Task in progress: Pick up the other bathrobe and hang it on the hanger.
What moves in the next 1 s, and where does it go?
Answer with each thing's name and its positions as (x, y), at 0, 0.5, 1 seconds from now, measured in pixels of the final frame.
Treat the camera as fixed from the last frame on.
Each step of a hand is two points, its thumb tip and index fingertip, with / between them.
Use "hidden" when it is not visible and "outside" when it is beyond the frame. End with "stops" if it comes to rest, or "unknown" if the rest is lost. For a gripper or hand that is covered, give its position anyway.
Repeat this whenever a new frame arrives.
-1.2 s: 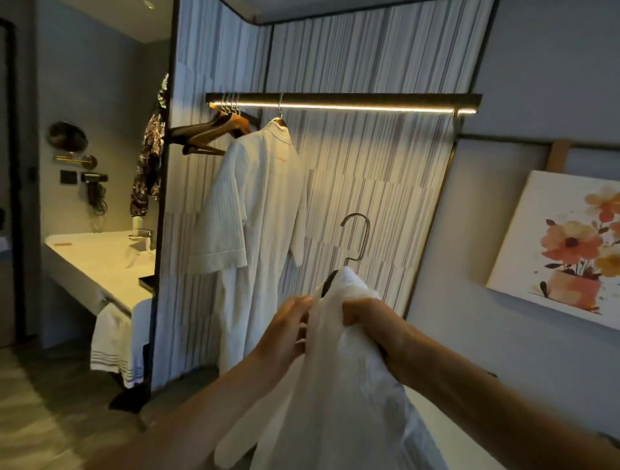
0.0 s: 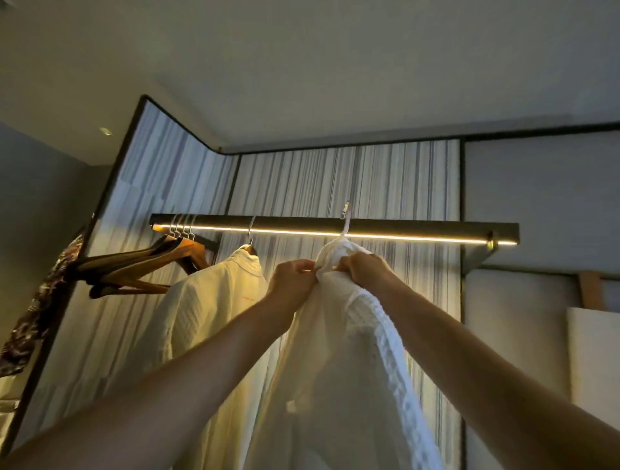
white bathrobe on a hanger: (339, 368) (325, 323) (319, 351)
left hand: (321, 270)/(324, 269) (326, 264)/(327, 268) (319, 301)/(321, 302)

